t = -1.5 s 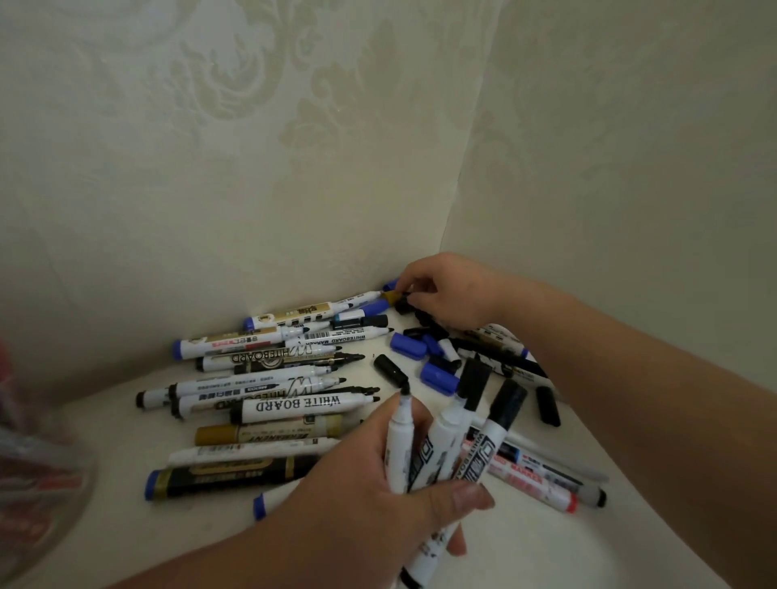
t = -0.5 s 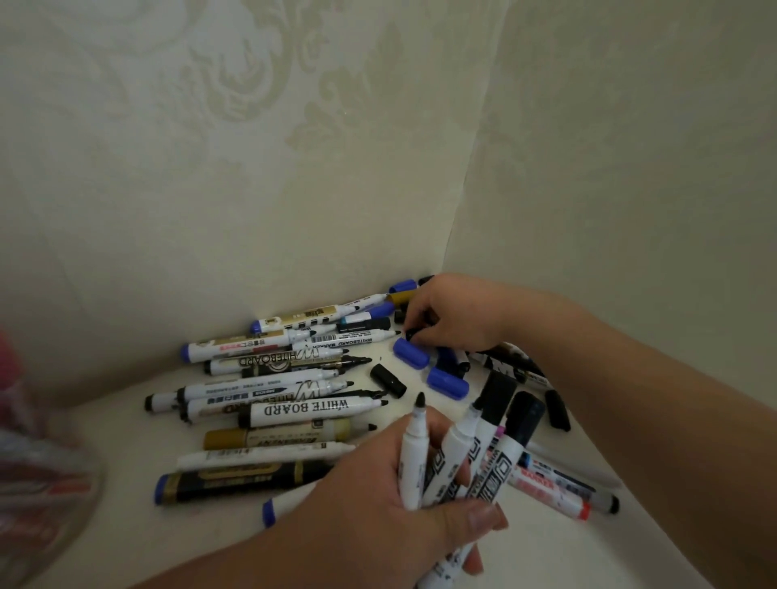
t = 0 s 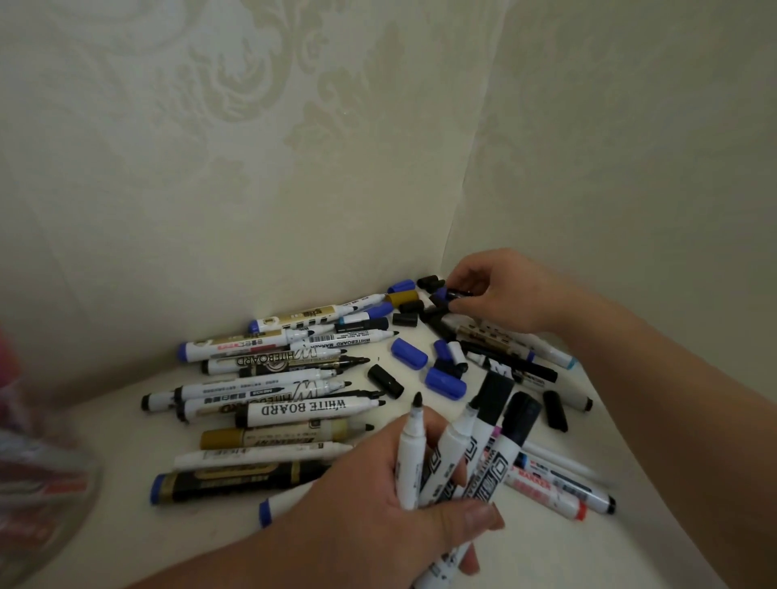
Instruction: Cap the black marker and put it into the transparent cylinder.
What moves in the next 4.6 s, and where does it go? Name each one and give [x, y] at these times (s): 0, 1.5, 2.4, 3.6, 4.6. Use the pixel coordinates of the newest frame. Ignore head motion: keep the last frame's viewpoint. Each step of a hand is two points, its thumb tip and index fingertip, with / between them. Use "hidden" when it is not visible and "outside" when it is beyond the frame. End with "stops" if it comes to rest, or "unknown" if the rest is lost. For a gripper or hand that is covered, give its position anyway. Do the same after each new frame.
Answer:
black marker cap: hidden hidden [526, 314] [508, 371] [495, 377]
left hand: [495, 510]/[485, 455] [495, 486]/[485, 425] [491, 499]/[473, 453] [505, 511]/[496, 467] [500, 504]/[482, 481]
right hand: [449, 300]/[445, 288] [412, 307]/[408, 302] [541, 311]/[533, 301] [508, 366]/[496, 351] [510, 386]/[492, 329]

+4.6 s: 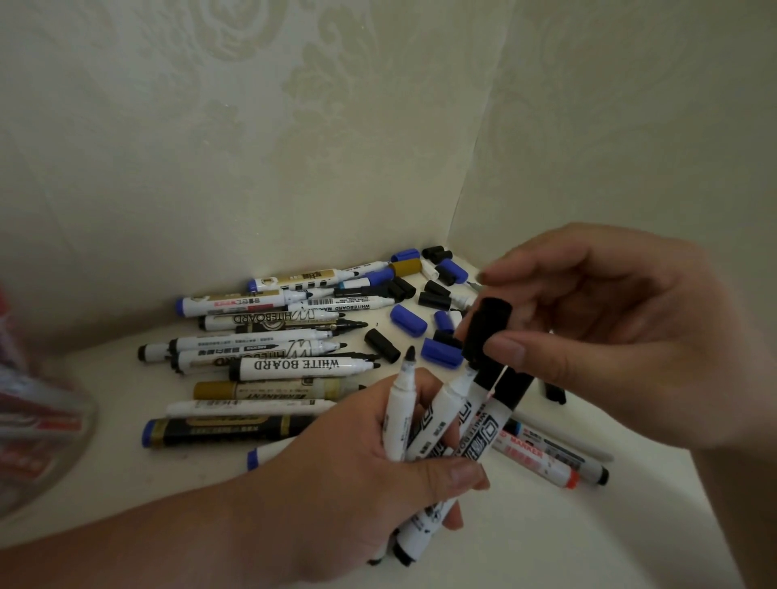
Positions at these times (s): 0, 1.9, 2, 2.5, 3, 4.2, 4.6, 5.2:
slim white marker with black bullet tip: [395, 446] [380, 447] [379, 444] [383, 443] [383, 445] [390, 442] hidden hidden
white marker with black chisel tip: [427, 437] [411, 440] [410, 436] [416, 437] [415, 437] [425, 431] hidden hidden
pair of white markers with black caps: [472, 434] [434, 496] [430, 496] [446, 442] [448, 441] [450, 442] hidden hidden
black marker cap: [487, 330] [447, 369] [446, 362] [459, 366] [457, 365] [455, 368] hidden hidden
left hand: [485, 462]/[468, 439] [473, 465]/[480, 445] [472, 459]/[476, 432] [477, 464]/[477, 438] [475, 463]/[486, 430] [467, 455]/[478, 434] unknown
right hand: [502, 341]/[486, 281] [384, 431]/[381, 374] [430, 389]/[439, 338] [469, 357]/[465, 325] [460, 365]/[463, 326] [474, 368]/[466, 327] unknown

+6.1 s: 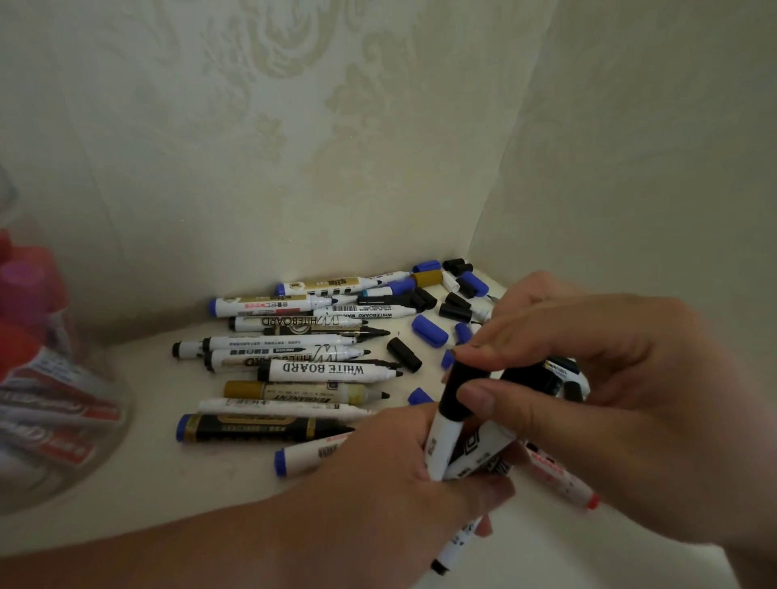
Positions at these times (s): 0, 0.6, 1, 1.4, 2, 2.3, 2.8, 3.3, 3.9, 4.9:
slim white marker with black bullet tip: [438, 455] [436, 459] [446, 471] [455, 481] [590, 282] [520, 444] [519, 456] [522, 468] outside hidden
white marker with black chisel tip: [476, 452] [469, 450] [475, 466] [482, 485] [446, 442] [427, 426] [440, 463] [427, 439] [89, 458] [152, 413]
pair of white markers with black caps: [490, 466] [489, 462] [498, 470] [505, 492] [473, 446] [464, 423] [486, 441] [489, 445] outside hidden
black marker cap: [463, 389] [465, 393] [483, 399] [505, 419] [715, 183] [548, 357] [537, 371] [560, 365] hidden hidden
left hand: [511, 470]/[515, 446] [503, 463]/[507, 452] [514, 470]/[507, 444] [531, 502]/[537, 461] [490, 447]/[501, 431] [478, 433]/[472, 435] [526, 488]/[466, 474] [505, 482]/[432, 463] [204, 429]/[160, 489] [147, 385]/[187, 419]
right hand: [459, 389]/[458, 340] [459, 404]/[451, 365] [463, 432]/[492, 377] [478, 450]/[509, 397] [650, 189]/[661, 160] [555, 392]/[544, 348] [527, 407]/[500, 311] [507, 388]/[490, 363] outside outside

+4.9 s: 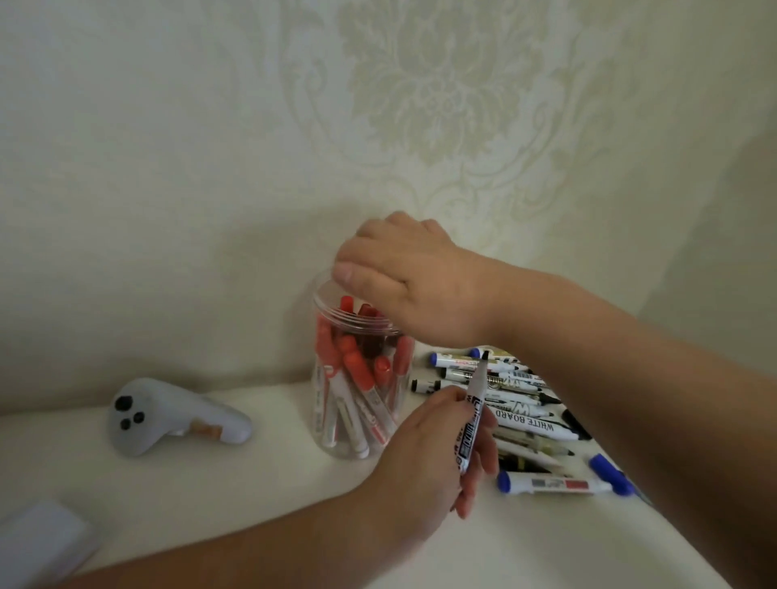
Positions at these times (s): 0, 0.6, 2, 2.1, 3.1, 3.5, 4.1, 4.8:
white marker with black chisel tip: [470, 423] [658, 458] [701, 470] [703, 469] [638, 442] [663, 461] [681, 474] [688, 490]
black marker cap: hidden [632, 377] [586, 375] [591, 371] [668, 434] [708, 462] outside [745, 495]
left hand: [464, 406]/[494, 431] [669, 454]/[673, 446] [723, 451]/[743, 480] [726, 450]/[741, 479] [695, 439]/[695, 475] [754, 496]/[722, 494] [760, 521]/[744, 487] [702, 489]/[744, 498]
right hand: [336, 258]/[346, 284] [691, 326]/[703, 347] [585, 385]/[573, 364] [591, 380]/[579, 359] [706, 469]/[703, 437] [715, 439]/[724, 447] outside/[775, 447] [756, 511]/[737, 485]

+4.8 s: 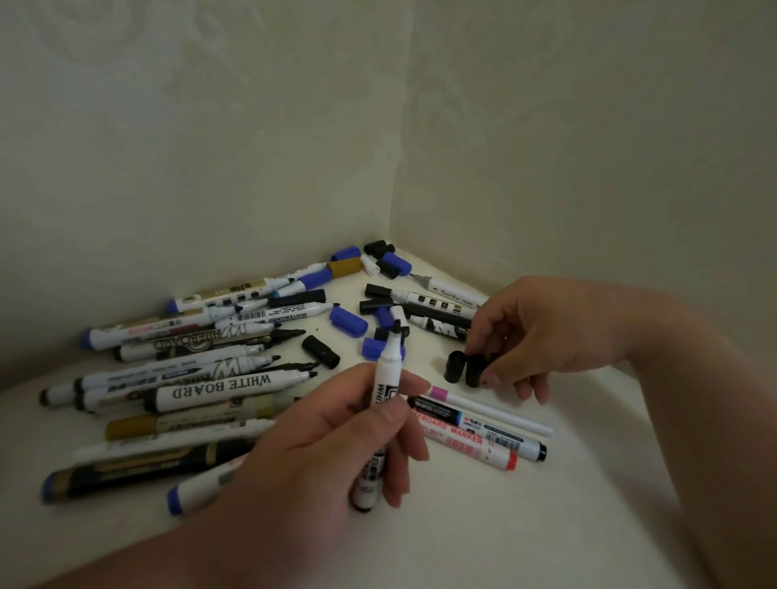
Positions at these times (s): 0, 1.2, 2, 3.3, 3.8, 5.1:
white marker with black chisel tip: [379, 419] [381, 412] [376, 416] [351, 395] [337, 387] [319, 387]
black marker cap: hidden [450, 295] [439, 326] [458, 372] stops
wide black marker cap: [378, 248] [378, 248] [378, 248] hidden [365, 215] [375, 359]
black marker cap: hidden hidden hidden hidden [388, 230] [422, 344]
left hand: [394, 409]/[437, 400] [393, 367]/[435, 389] [399, 368]/[433, 401] [362, 327]/[405, 382] [393, 373]/[389, 389] [378, 374]/[382, 372]
right hand: [484, 382]/[470, 359] [446, 303]/[439, 301] [432, 343]/[419, 337] [369, 246]/[379, 241] [373, 204]/[358, 213] [397, 344]/[394, 359]

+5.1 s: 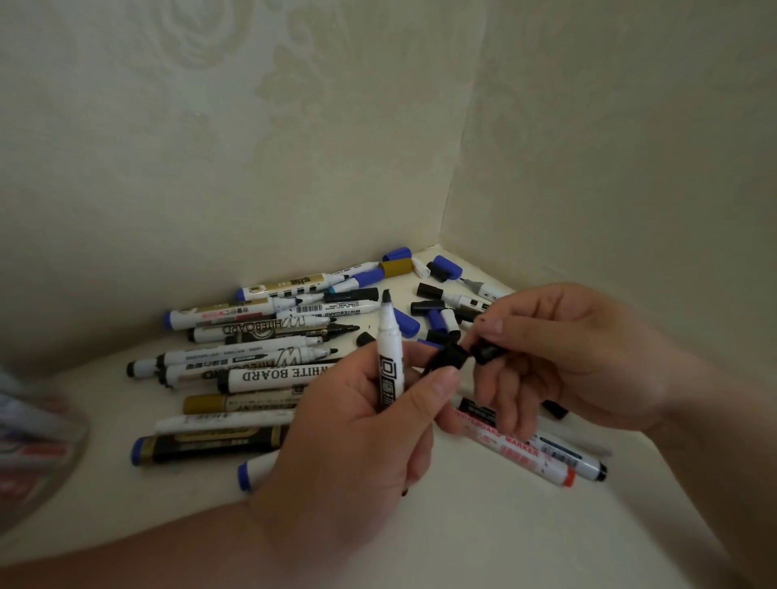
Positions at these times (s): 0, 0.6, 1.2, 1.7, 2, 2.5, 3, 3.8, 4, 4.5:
white marker with black chisel tip: [388, 383] [451, 365] [456, 366] [451, 361] [447, 360] [464, 382] [420, 433] [426, 353] [343, 161] outside
wide black marker cap: [447, 361] [488, 292] [492, 317] [509, 291] [493, 298] [483, 338] [443, 370] [458, 241] outside hidden
black marker cap: [490, 350] [518, 329] [555, 300] [547, 293] [542, 289] [518, 317] [530, 361] [537, 258] outside outside
left hand: [449, 376]/[450, 374] [452, 376]/[479, 396] [455, 374]/[490, 399] [453, 354]/[479, 414] [448, 356]/[478, 410] [469, 386]/[491, 417] [416, 340]/[449, 462] [352, 285]/[458, 390] [275, 282]/[312, 393] outside
right hand: [465, 347]/[460, 362] [517, 291]/[481, 278] [515, 304]/[501, 281] [527, 276]/[495, 250] [522, 308]/[502, 290] [496, 352]/[467, 301] [462, 388]/[433, 327] [451, 276]/[445, 203] outside unknown

